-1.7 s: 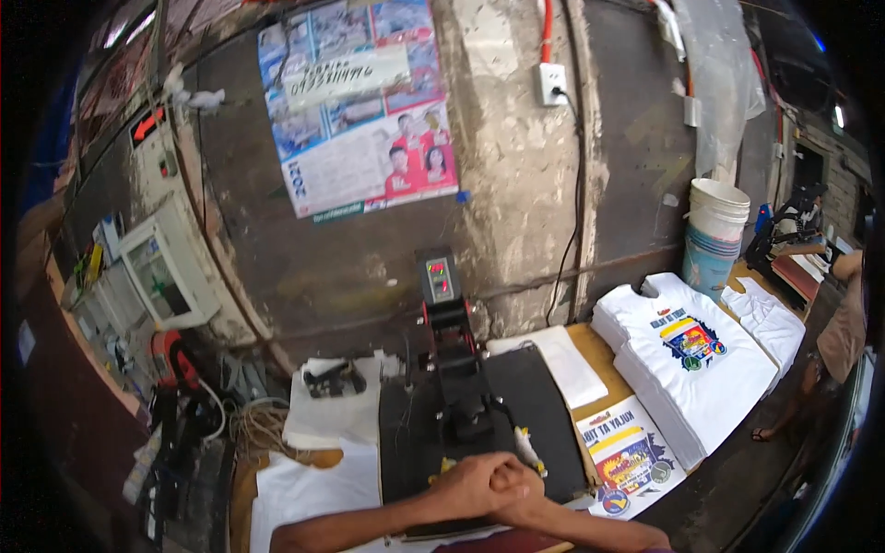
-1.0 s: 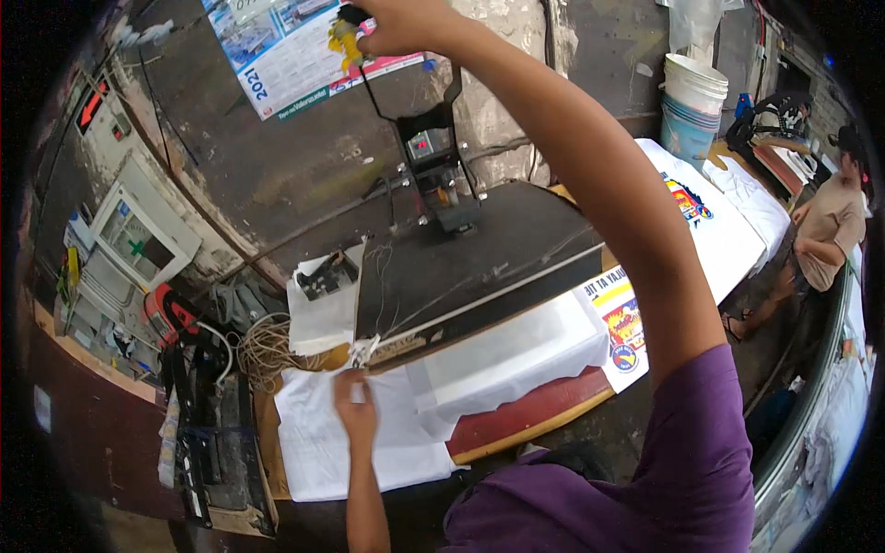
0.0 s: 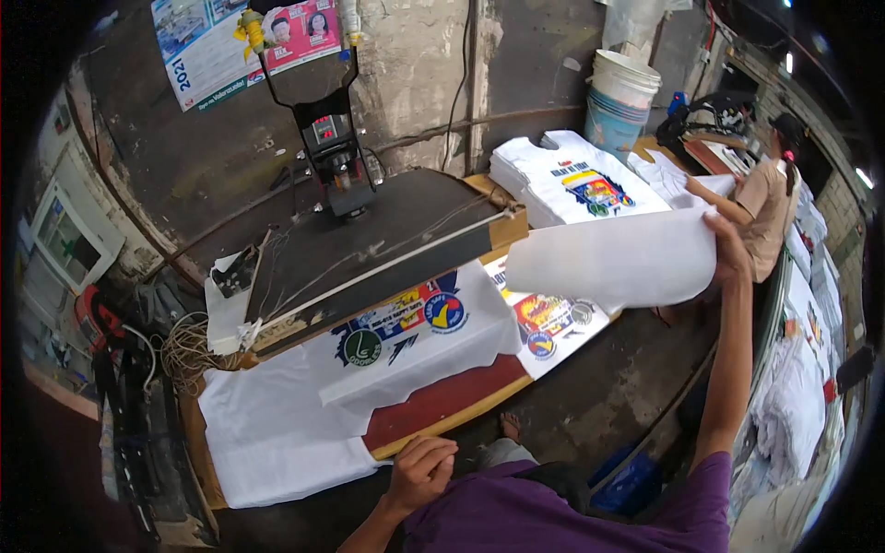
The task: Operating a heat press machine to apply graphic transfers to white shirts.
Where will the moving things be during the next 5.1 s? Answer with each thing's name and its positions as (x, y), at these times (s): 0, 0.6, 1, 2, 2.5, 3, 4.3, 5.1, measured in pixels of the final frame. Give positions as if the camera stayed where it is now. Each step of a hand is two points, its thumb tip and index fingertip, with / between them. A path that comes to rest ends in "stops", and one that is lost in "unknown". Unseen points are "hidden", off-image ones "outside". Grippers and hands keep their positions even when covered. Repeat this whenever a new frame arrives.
white transfer paper sheet: (615, 259) (504, 189) (483, 208) (464, 209) stops
white shirt with colorful print: (415, 339) (415, 339) (415, 339) (415, 339) (406, 349) (449, 316) (705, 169) (664, 165)
left hand: (450, 458)/(452, 451) (550, 391)/(551, 381) (499, 399)/(496, 394) (468, 426)/(463, 422) (297, 406)/(315, 393) (276, 420)/(275, 389) (615, 162)/(595, 143) (615, 191)/(596, 167)
right hand: (705, 215)/(692, 212) (521, 143)/(524, 144) (516, 241)/(516, 241) (458, 260)/(454, 265) (496, 289)/(475, 309) (557, 265)/(546, 261) (736, 140)/(733, 128) (692, 150)/(684, 136)

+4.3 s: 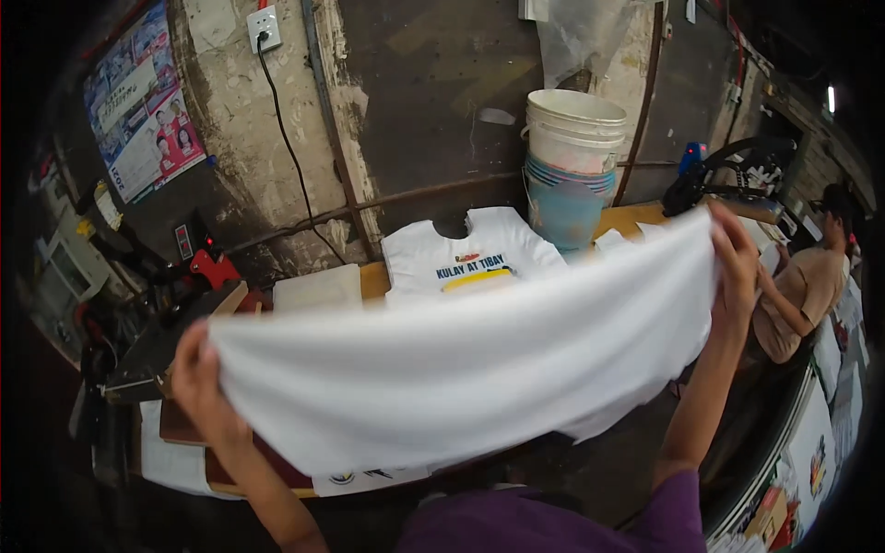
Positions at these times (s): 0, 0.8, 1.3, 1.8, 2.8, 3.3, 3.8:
white shirt with colorful print: (470, 366) (615, 251) (541, 294) (568, 305) (556, 313) (543, 317) (555, 303)
left hand: (213, 358)/(199, 332) (369, 351)/(344, 314) (413, 408)/(406, 389) (409, 441)/(402, 409) (411, 469)/(402, 432) (417, 467)/(408, 432) (414, 462)/(404, 431)
right hand: (705, 238)/(707, 209) (640, 246)/(636, 218) (598, 337)/(593, 323) (619, 348)/(613, 332) (620, 372)/(613, 348) (623, 371)/(615, 347) (622, 366)/(619, 342)

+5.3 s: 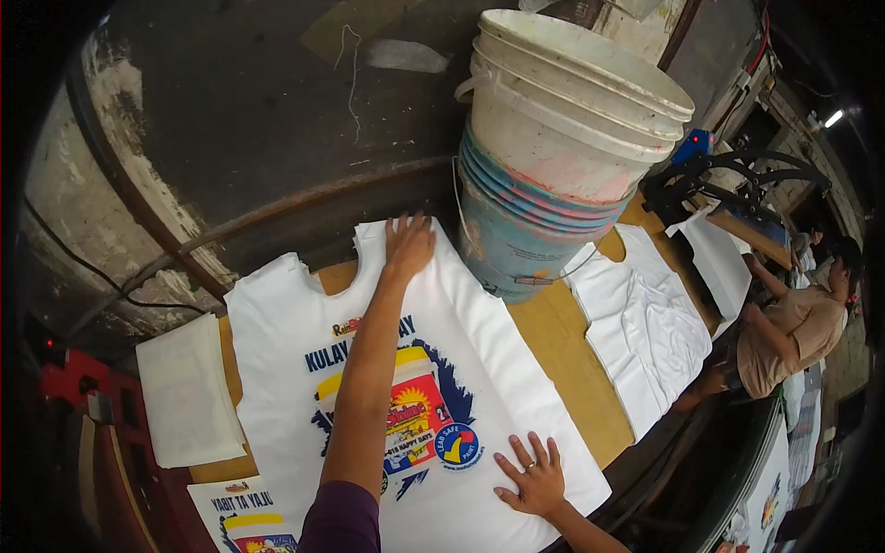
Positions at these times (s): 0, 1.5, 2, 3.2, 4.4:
left hand: (429, 238)/(426, 220) (419, 211)/(425, 207) (333, 279)/(337, 267) (259, 282)/(261, 273) (278, 261)/(279, 255)

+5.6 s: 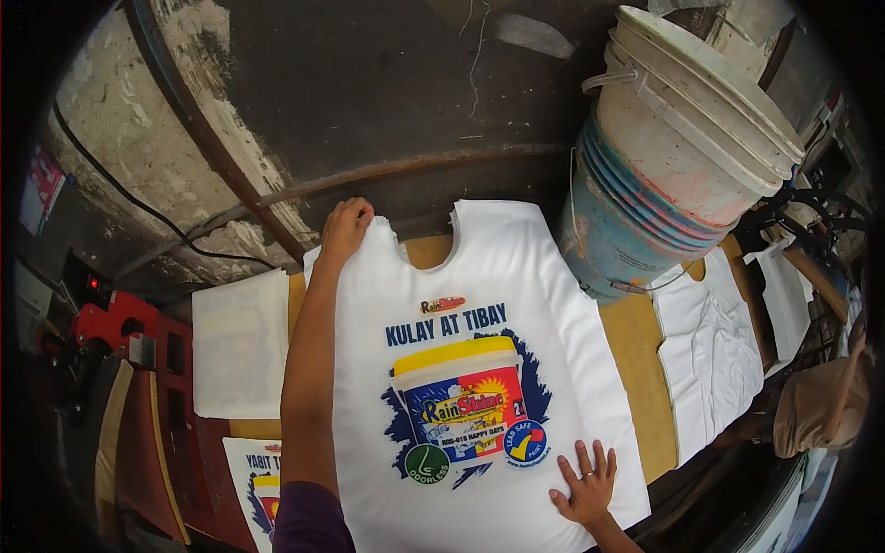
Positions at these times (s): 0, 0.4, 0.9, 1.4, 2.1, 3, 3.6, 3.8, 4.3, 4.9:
blank white shirt: hidden hidden hidden hidden (139, 474) (139, 474) (139, 474) (139, 474) (149, 457) (150, 456)
left hand: (368, 215)/(367, 213) (370, 262)/(371, 252) (432, 305)/(437, 272) (379, 423)/(371, 385) outside/(398, 549) outside outside (206, 552)/(204, 546) (123, 426)/(122, 423) (123, 409)/(130, 411)

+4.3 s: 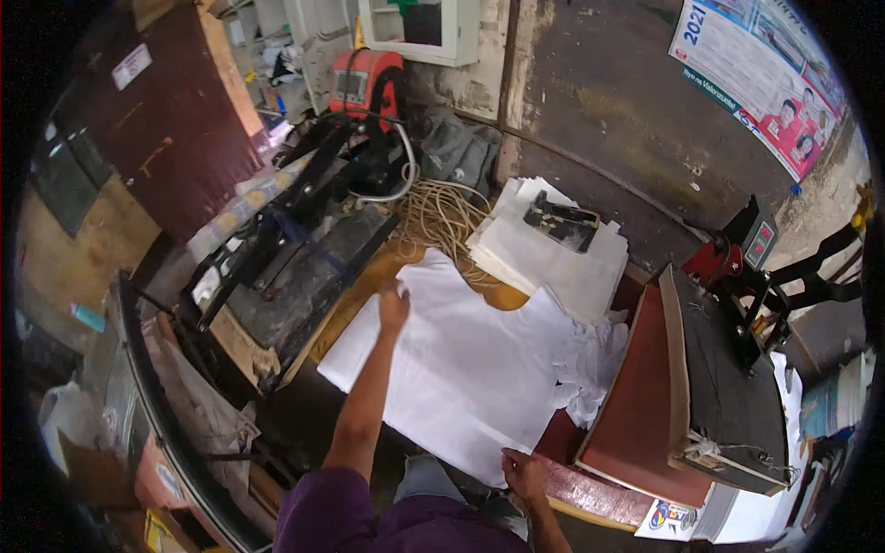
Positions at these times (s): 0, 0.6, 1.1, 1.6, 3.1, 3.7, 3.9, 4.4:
blank white shirt: (456, 366) (462, 367) (442, 348) (432, 352) (486, 379) (469, 477) (518, 550) outside
blank white shirt: hidden hidden hidden hidden hidden (457, 471) (504, 533) outside
left hand: (413, 294)/(409, 287) (426, 273)/(426, 282) (439, 292)/(434, 303) (425, 291)/(432, 303) (464, 417)/(471, 407) (460, 367)/(462, 340) (455, 370)/(459, 341) outside
right hand: (506, 458)/(506, 452) (458, 399)/(456, 393) (440, 312)/(447, 315) (441, 306)/(444, 316) (493, 409)/(478, 404) (527, 527)/(518, 521) outside outside

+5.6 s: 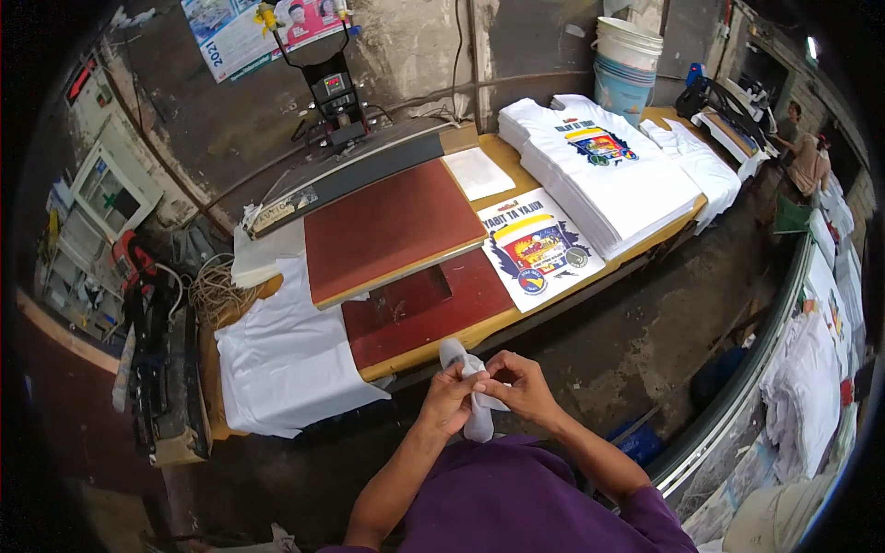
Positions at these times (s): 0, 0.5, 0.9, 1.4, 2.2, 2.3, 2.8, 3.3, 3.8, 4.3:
blank white shirt: (473, 394) (535, 376) (551, 388) (504, 412) (422, 425) (432, 417) (490, 407) (458, 431) (437, 433) (490, 401)
blank white shirt: (463, 380) (379, 415) (372, 447) (295, 411) (287, 365) stops
left hand: (477, 373)/(477, 372) (287, 426)/(296, 414) (276, 428)/(292, 423) (234, 368)/(241, 362) (410, 389)/(412, 381) (421, 373)/(419, 366) (460, 389)/(469, 389) (462, 418)/(469, 419) (437, 398)/(435, 402) (472, 386)/(473, 370)
right hand: (479, 384)/(488, 377) (607, 332)/(597, 334) (665, 314)/(656, 313) (536, 357)/(528, 370) (464, 379)/(464, 393) (469, 383)/(466, 388) (487, 391)/(479, 369) (483, 379)/(479, 385) (443, 410)/(456, 412) (490, 373)/(489, 372)

